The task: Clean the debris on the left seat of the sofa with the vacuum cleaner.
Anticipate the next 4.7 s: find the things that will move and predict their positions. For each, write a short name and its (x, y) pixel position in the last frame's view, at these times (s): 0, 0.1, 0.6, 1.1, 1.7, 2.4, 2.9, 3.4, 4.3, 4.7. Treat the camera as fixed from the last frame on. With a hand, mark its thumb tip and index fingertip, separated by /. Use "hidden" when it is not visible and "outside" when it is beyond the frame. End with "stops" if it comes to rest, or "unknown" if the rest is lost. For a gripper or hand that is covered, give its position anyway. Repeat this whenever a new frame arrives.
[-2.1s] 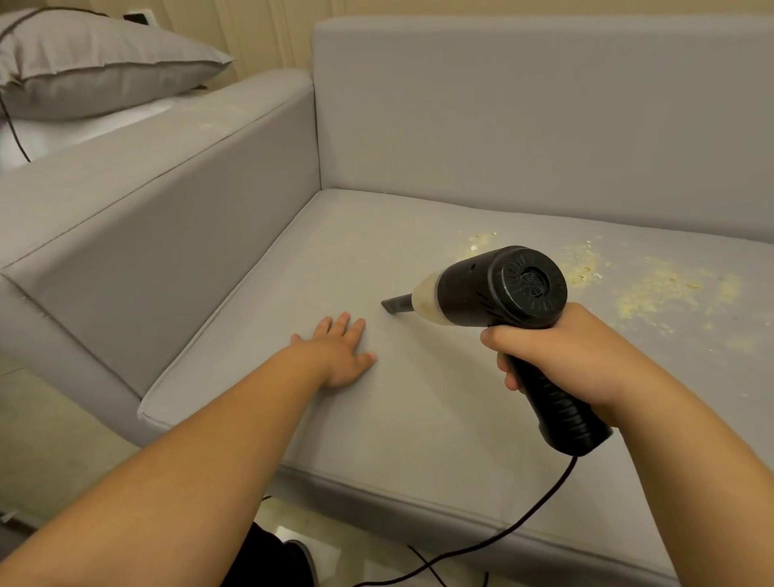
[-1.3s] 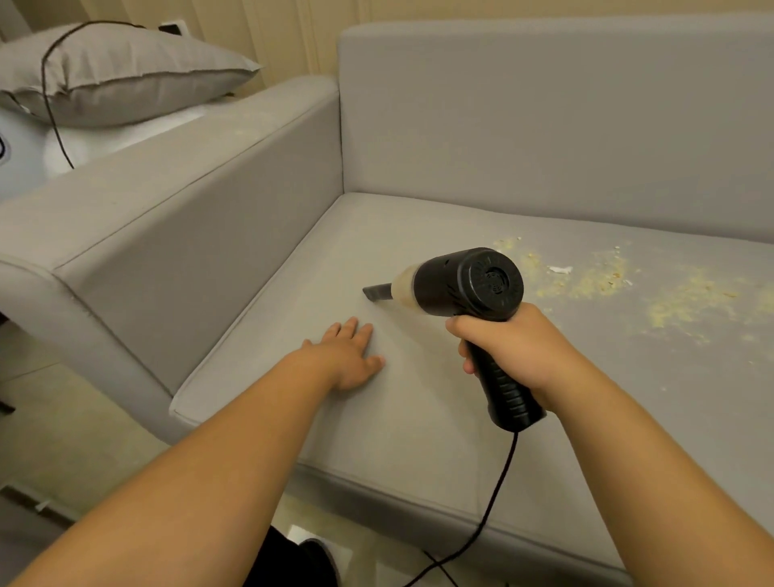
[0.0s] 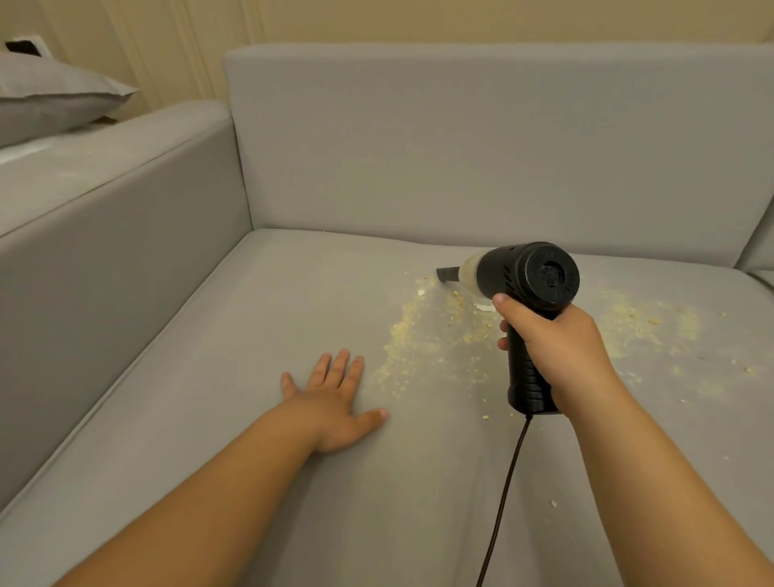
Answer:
black handheld vacuum cleaner: (526, 297) (524, 297) (494, 305) (518, 299) (526, 297) (522, 298) (494, 302) (546, 328) (515, 350) (512, 357)
left hand: (385, 409)/(360, 356) (383, 409)/(360, 356) (382, 410)/(359, 356) (382, 410)/(359, 356) (383, 411)/(359, 356) (382, 410)/(358, 357) (383, 410)/(359, 356) (383, 412)/(357, 364) (372, 416)/(344, 367) (368, 414)/(344, 367)
right hand: (497, 294)/(507, 298) (494, 297)/(502, 300) (465, 307)/(472, 308) (487, 302)/(495, 303) (495, 306)/(501, 309) (492, 307)/(497, 311) (469, 318)/(475, 315) (508, 338)/(515, 341) (481, 360)/(488, 366) (479, 371)/(487, 382)

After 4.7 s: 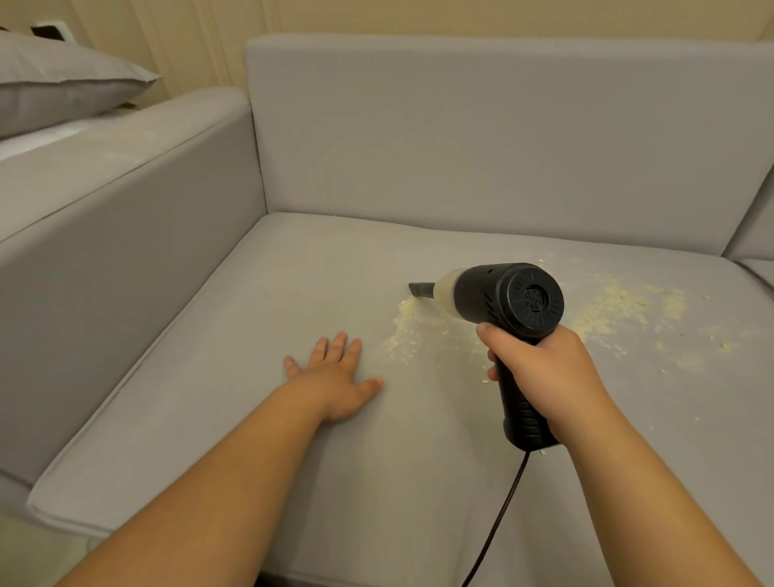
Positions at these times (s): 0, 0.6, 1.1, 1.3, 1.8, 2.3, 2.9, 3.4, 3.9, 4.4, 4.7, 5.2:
black handheld vacuum cleaner: (509, 317) (514, 313) (507, 321) (502, 322) (513, 321) (510, 349) (528, 372) (505, 387) (528, 396) (527, 404) (499, 405) (494, 412)
left hand: (380, 376)/(357, 336) (379, 376)/(356, 337) (379, 374)/(357, 336) (378, 375)/(356, 337) (377, 375)/(356, 337) (375, 398)/(356, 356) (358, 414)/(340, 367) (358, 417)/(338, 367) (359, 417)/(338, 367) (356, 417)/(335, 368) stops
right hand: (481, 329)/(488, 339) (482, 327)/(489, 340) (476, 335)/(484, 344) (473, 338)/(479, 348) (481, 334)/(490, 340) (479, 365)/(486, 374) (489, 385)/(495, 390) (468, 406)/(477, 417) (485, 409)/(495, 418) (481, 407)/(494, 412) (458, 417)/(467, 419) (455, 430)/(465, 445)

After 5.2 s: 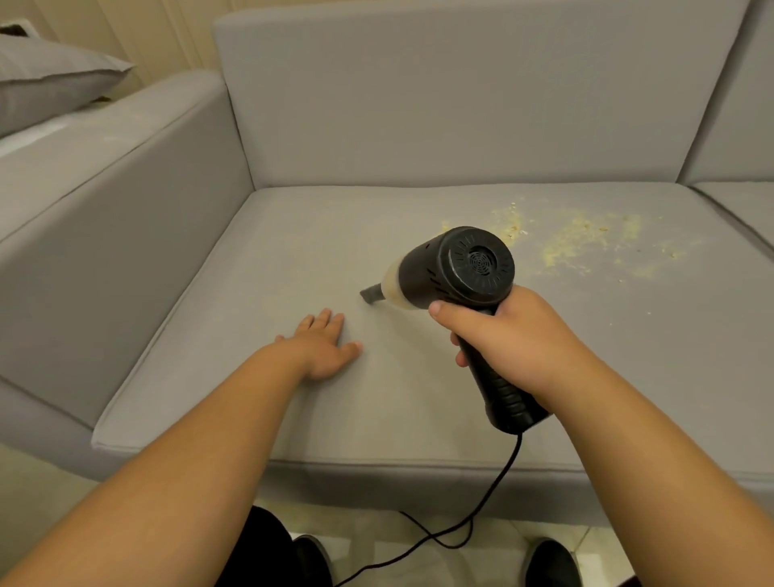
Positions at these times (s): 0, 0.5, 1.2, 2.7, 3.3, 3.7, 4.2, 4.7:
black handheld vacuum cleaner: (462, 286) (513, 276) (534, 262) (682, 303) (741, 348) (651, 314) (614, 232) (551, 207)
left hand: (359, 341)/(338, 312) (359, 342)/(339, 312) (358, 342)/(339, 313) (482, 367)/(470, 331) (497, 370)/(476, 334) (495, 364)/(480, 324) (461, 331)/(451, 296) (440, 302)/(432, 273)
right hand: (434, 304)/(443, 314) (480, 288)/(490, 296) (496, 276)/(509, 287) (624, 317)/(641, 341) (681, 363)/(689, 380) (607, 321)/(612, 324) (576, 240)/(583, 244) (525, 219)/(532, 220)

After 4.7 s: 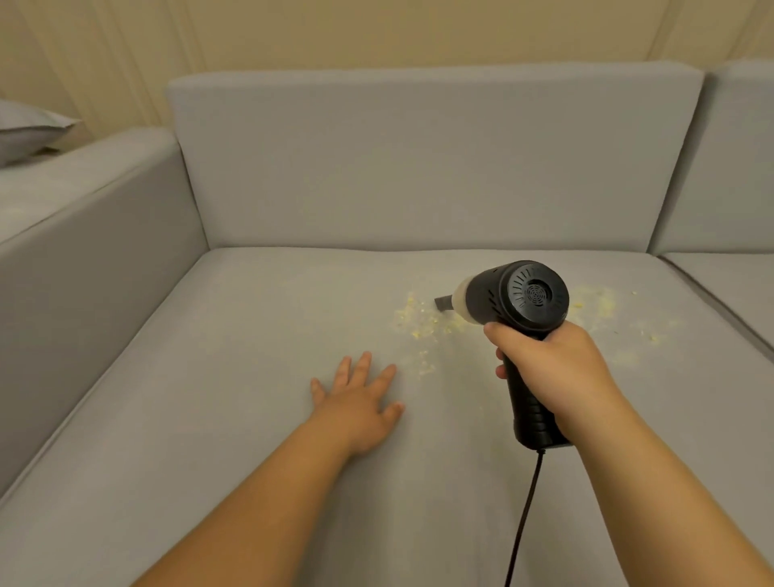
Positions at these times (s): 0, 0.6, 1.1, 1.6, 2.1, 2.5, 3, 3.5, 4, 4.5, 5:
black handheld vacuum cleaner: (518, 315) (498, 319) (492, 325) (487, 334) (514, 317) (508, 326) (517, 334) (539, 340) (539, 346) (506, 348) (512, 354)
right hand: (488, 327)/(496, 328) (470, 325)/(475, 332) (465, 332)/(472, 339) (464, 347)/(467, 353) (486, 325)/(489, 331) (483, 336)/(486, 345) (493, 353)/(498, 361) (512, 356)/(516, 366) (512, 364)/(517, 368) (483, 368)/(489, 378) (486, 374)/(492, 380)

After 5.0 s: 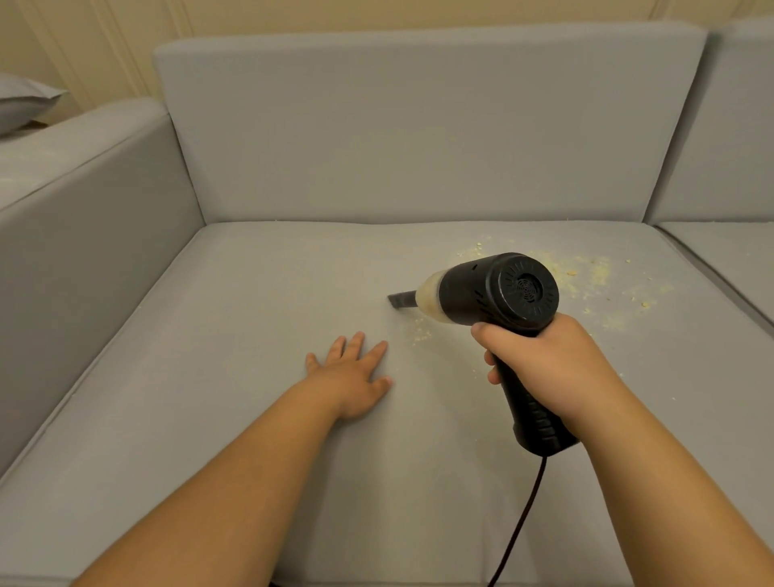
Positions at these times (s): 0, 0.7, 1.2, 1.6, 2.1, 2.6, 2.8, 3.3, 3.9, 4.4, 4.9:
black handheld vacuum cleaner: (502, 310) (543, 327) (525, 326) (520, 330) (541, 322) (565, 326) (541, 337) (549, 351) (564, 359) (534, 366) (546, 355)
left hand: (389, 375)/(382, 338) (391, 377)/(383, 338) (392, 374)/(383, 339) (391, 374)/(383, 339) (391, 374)/(383, 339) (390, 375)/(383, 339) (390, 383)/(379, 342) (386, 400)/(370, 353) (382, 399)/(367, 355) (379, 397)/(356, 351) (379, 395)/(359, 349)
right hand: (477, 330)/(483, 336) (514, 346)/(522, 358) (496, 346)/(507, 358) (493, 349)/(505, 364) (511, 341)/(521, 356) (534, 343)/(543, 350) (516, 359)/(521, 364) (523, 379)/(535, 387) (539, 390)/(550, 400) (511, 402)/(525, 412) (525, 379)/(536, 386)

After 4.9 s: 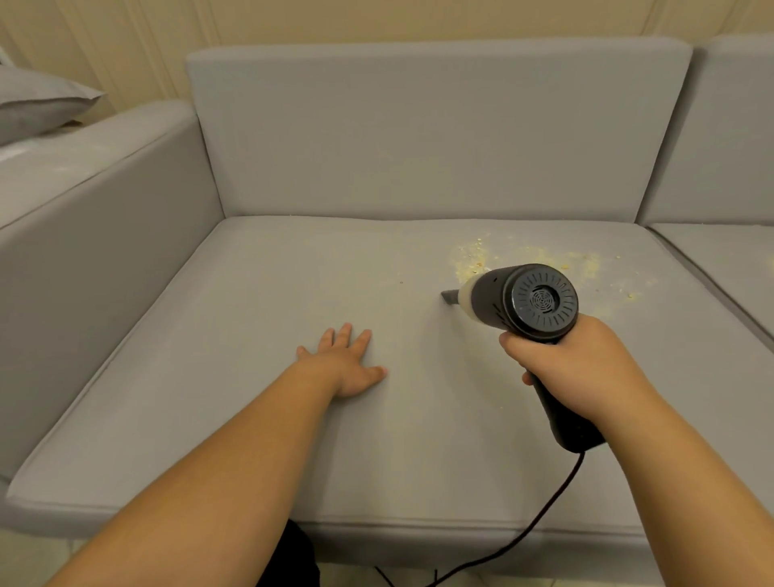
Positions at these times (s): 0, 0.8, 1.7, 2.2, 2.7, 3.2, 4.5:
black handheld vacuum cleaner: (527, 320) (505, 323) (592, 222) (559, 218) (578, 224) (587, 248) (568, 252)
left hand: (384, 368)/(366, 328) (374, 373)/(363, 328) (421, 365)/(412, 324) (446, 362)/(442, 324) (461, 342)/(452, 310) (451, 345)/(442, 315) (448, 347)/(442, 317)
right hand: (510, 339)/(519, 347) (487, 351)/(503, 362) (556, 235)/(566, 237) (540, 233)/(544, 231) (555, 235)/(561, 234) (563, 262)/(567, 261) (546, 263)/(550, 265)

